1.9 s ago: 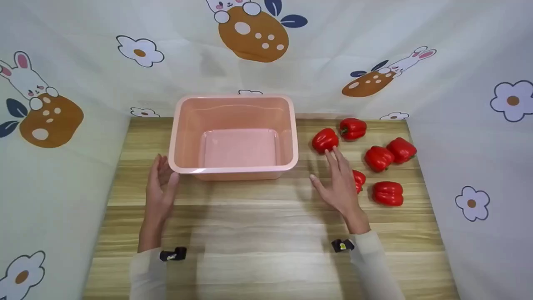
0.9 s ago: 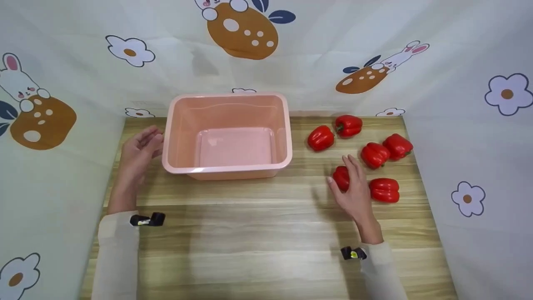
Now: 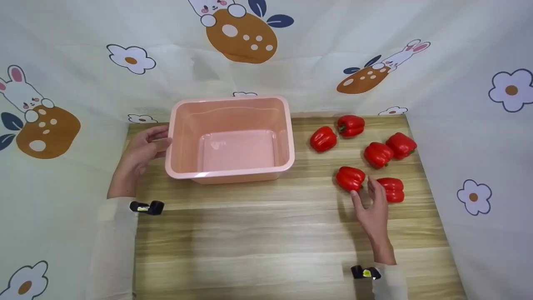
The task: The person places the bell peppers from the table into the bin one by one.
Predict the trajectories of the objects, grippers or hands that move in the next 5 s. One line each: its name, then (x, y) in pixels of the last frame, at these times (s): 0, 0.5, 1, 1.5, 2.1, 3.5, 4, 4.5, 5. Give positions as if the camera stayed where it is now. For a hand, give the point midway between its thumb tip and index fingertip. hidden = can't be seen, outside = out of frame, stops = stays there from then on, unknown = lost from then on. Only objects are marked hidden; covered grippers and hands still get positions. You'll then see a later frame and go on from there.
red bell pepper: (351, 178) (351, 178) (351, 179) (349, 177) (349, 174) (331, 140) (317, 129) (297, 121) (275, 119)
right hand: (357, 187) (356, 188) (352, 180) (347, 175) (347, 172) (327, 137) (312, 127) (293, 119) (271, 116)

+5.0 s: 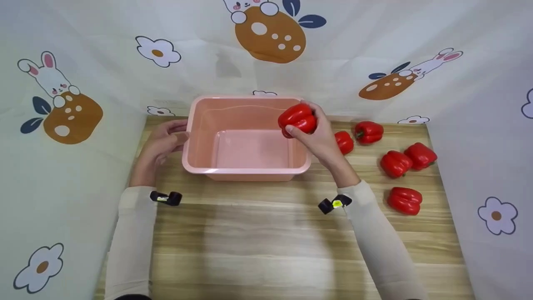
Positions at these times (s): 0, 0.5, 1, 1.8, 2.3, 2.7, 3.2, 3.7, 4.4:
red bell pepper: (297, 120) (288, 118) (277, 123) (276, 142) stops
right hand: (291, 117) (280, 115) (266, 121) (261, 123) (271, 127) (284, 126) (315, 129) (342, 145) (369, 179)

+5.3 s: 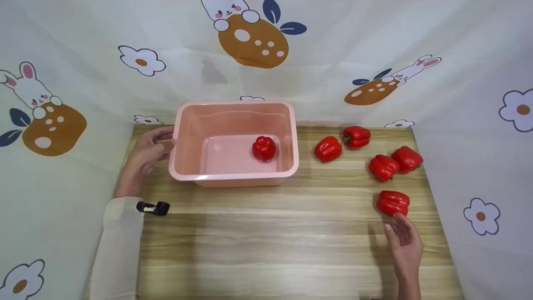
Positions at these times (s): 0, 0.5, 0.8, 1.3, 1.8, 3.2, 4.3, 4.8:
red bell pepper: (393, 203) (393, 203) (393, 203) (394, 204) (390, 201) (385, 189) (355, 161) (347, 152)
right hand: (388, 222) (402, 224) (400, 220) (394, 208) (388, 198) (378, 185) (349, 160) (339, 149)

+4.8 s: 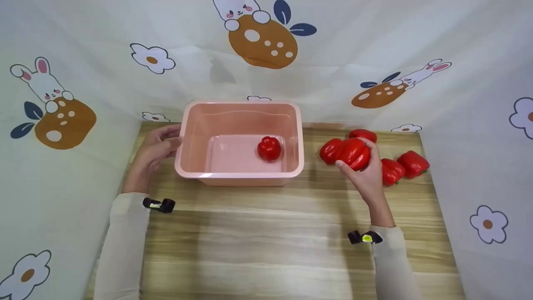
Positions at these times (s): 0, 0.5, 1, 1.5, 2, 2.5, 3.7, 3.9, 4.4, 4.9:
red bell pepper: (353, 154) (338, 145) (327, 138) (314, 131) (295, 123) (281, 124) (238, 142) stops
right hand: (345, 152) (330, 145) (319, 137) (305, 130) (286, 124) (270, 127) (258, 123) (264, 124) (282, 128) (311, 133)

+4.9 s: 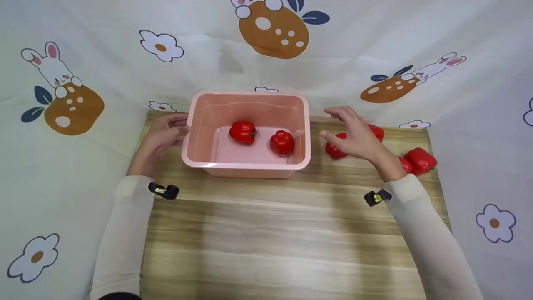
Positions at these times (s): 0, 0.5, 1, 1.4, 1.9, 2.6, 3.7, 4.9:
red bell pepper: (336, 148) (336, 148) (336, 148) (336, 148) (336, 148) (336, 148) (341, 139) (341, 136)
right hand: (318, 126) (337, 136) (357, 154) (357, 165) (351, 161) (346, 153) (332, 144) (333, 139)

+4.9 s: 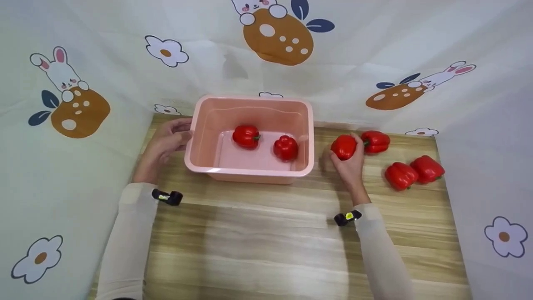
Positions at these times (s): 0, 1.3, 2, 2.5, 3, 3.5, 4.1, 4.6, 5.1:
red bell pepper: (344, 148) (343, 128) (321, 122) (305, 119) (300, 111) (285, 115) (274, 117) (256, 131) (256, 131)
right hand: (337, 146) (334, 127) (312, 119) (295, 118) (288, 112) (274, 117) (264, 121) (264, 115) (285, 115)

